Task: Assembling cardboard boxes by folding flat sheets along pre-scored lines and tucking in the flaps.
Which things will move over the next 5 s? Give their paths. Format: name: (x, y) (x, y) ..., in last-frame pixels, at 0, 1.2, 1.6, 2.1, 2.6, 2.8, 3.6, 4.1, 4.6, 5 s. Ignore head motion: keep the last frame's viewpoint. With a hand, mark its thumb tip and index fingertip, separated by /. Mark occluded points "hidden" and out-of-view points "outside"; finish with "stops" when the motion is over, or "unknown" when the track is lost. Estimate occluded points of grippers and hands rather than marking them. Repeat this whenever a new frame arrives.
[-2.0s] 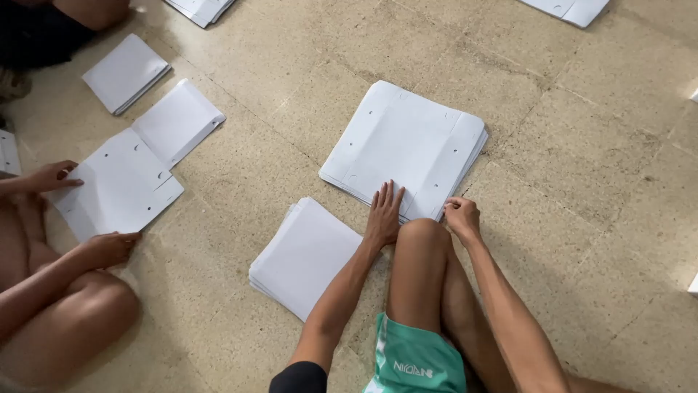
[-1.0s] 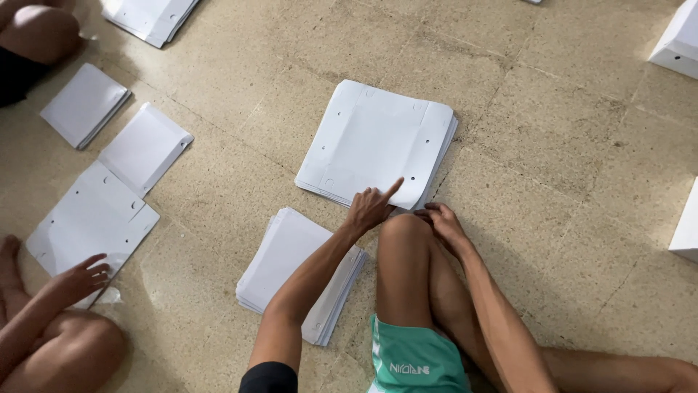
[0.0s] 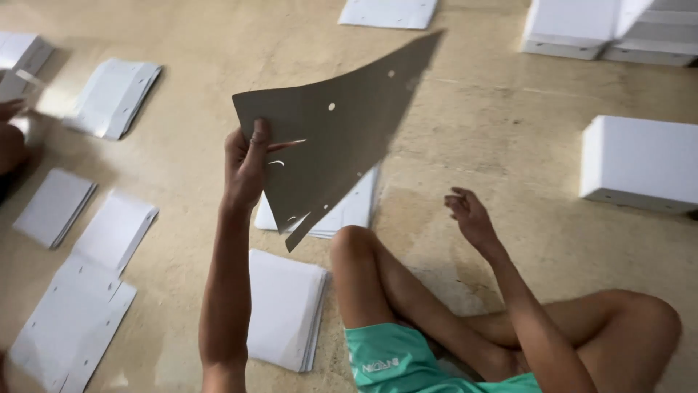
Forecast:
white and grey cardboard box blank: (325, 136) (484, 229) (483, 229) (480, 232) stops
left hand: (259, 122)/(277, 144) (446, 189)/(438, 174) (533, 192)/(540, 172) (532, 176)/(536, 182) (532, 184)/(533, 174) (529, 197)/(526, 190) (520, 221)/(525, 204) (516, 223)/(525, 203) (524, 223)/(531, 204) (522, 221)/(529, 202)
right hand: (451, 201)/(453, 191) (557, 228)/(551, 234) (555, 237)/(550, 240) (557, 238)/(548, 242) (554, 240)/(544, 243) (554, 239)/(544, 243) (548, 207)/(539, 210) (543, 204)/(533, 211) (546, 203)/(538, 213) (545, 203)/(540, 213)

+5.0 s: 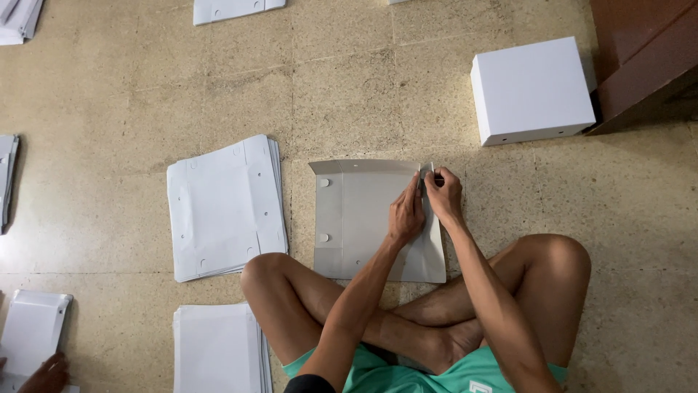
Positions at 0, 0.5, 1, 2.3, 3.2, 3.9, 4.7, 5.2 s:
left hand: (417, 194)/(417, 173) (423, 193)/(421, 171) (423, 193)/(420, 171) (427, 194)/(424, 171) (419, 195)/(420, 169) (414, 242)/(406, 228) (409, 254)/(413, 246) (417, 261)/(419, 256)
right hand: (433, 169)/(432, 181) (433, 171)/(433, 183) (433, 171)/(431, 182) (430, 171)/(429, 180) (423, 173)/(420, 175) (441, 266)/(448, 256) (413, 245)/(424, 243) (425, 232)/(440, 230)

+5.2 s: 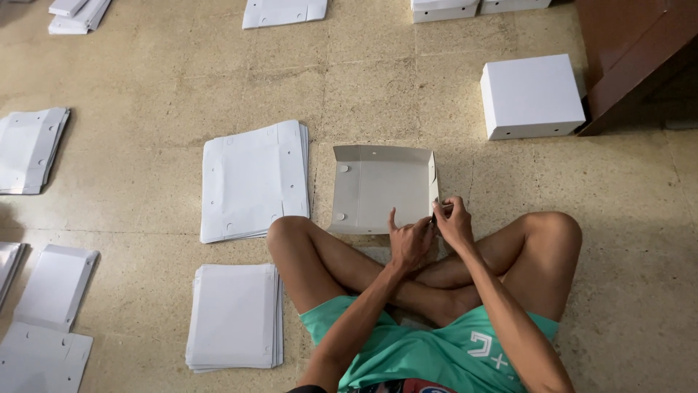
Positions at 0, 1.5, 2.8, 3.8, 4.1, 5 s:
white and grey cardboard box blank: (387, 191) (388, 190) (402, 181) (407, 207) stops
left hand: (426, 226)/(428, 222) (423, 223)/(436, 212) (427, 236)/(427, 232) (356, 185)/(360, 174) (360, 176)/(371, 176) (367, 177)/(371, 175)
right hand: (434, 203)/(447, 204) (441, 207)/(433, 218) (453, 199)/(452, 219) (440, 169)/(444, 161) (436, 168)/(432, 166) (425, 167)/(429, 175)

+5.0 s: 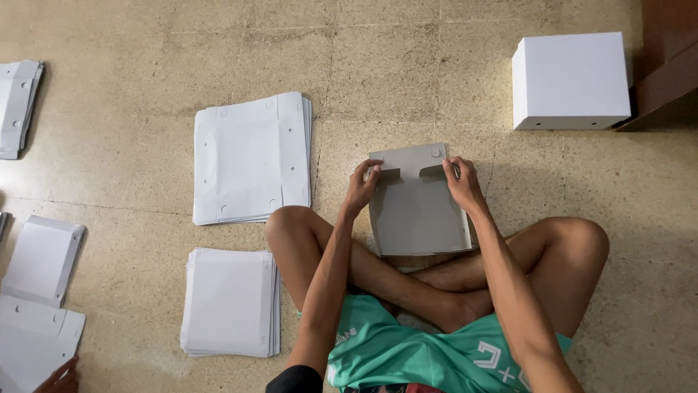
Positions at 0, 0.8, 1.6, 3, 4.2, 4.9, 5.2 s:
white and grey cardboard box blank: (419, 205) (418, 213) (409, 189) (403, 185) (402, 185) (402, 186) (409, 205)
left hand: (378, 167)/(382, 164) (379, 172)/(376, 175) (448, 158)/(449, 147) (425, 227)/(432, 225) (431, 235)/(439, 226) (428, 235)/(433, 227) (442, 253)/(445, 243)
right hand: (444, 159)/(446, 167) (440, 165)/(439, 167) (464, 216)/(463, 222) (448, 226)/(446, 238) (439, 225)/(437, 230) (442, 225)/(438, 232) (450, 222)/(458, 231)

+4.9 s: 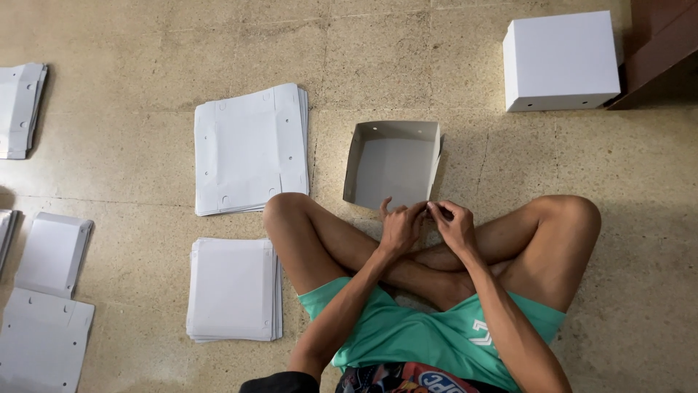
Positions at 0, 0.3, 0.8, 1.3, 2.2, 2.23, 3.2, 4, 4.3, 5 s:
white and grey cardboard box blank: (394, 167) (402, 187) (398, 185) (397, 183) (398, 182) (398, 182) (394, 179) (396, 183) (395, 191) (395, 192)
left hand: (420, 214)/(425, 206) (436, 232)/(438, 223) (444, 148)/(431, 149) (428, 150)/(428, 152) (431, 150)/(434, 151) (432, 150)/(434, 150) (432, 159)/(435, 143) (354, 140)/(368, 141) (350, 143)/(366, 149) (351, 146)/(365, 149)
right hand: (433, 203)/(430, 211) (442, 200)/(450, 209) (443, 196)/(445, 193) (437, 181)/(447, 175) (442, 150)/(441, 160) (442, 149)/(440, 161) (439, 149)/(436, 155) (431, 138)/(425, 132) (432, 140)/(423, 144) (432, 140)/(421, 147)

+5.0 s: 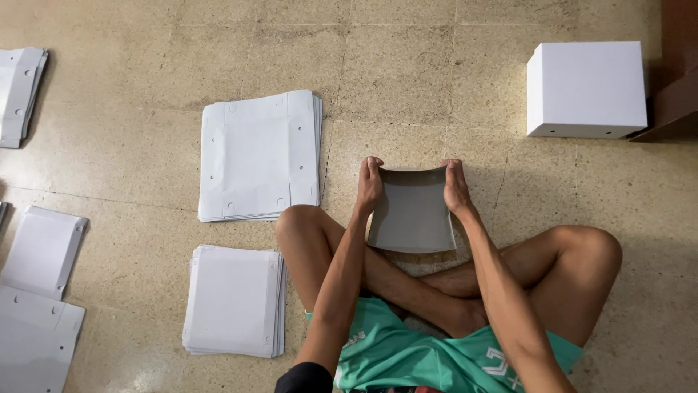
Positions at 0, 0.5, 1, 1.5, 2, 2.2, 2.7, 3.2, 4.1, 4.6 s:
white and grey cardboard box blank: (411, 210) (430, 189) (422, 173) (423, 171) (430, 164) (409, 161) (429, 174) (429, 172) (419, 165) (425, 173)
left hand: (369, 159)/(383, 163) (345, 170)/(333, 165) (403, 218)/(381, 186) (399, 212)/(388, 190) (394, 193)/(365, 181) (392, 193)/(365, 181) (409, 214)/(384, 181) (400, 211)/(388, 186) (381, 194)/(373, 178) (394, 218)/(385, 193)
right hand: (453, 160)/(440, 164) (490, 169)/(483, 163) (455, 213)/(468, 187) (461, 209)/(464, 204) (451, 222)/(461, 204) (435, 235)/(431, 226) (455, 220)/(474, 195) (456, 213)/(465, 192) (464, 215)/(480, 200) (465, 212)/(467, 213)

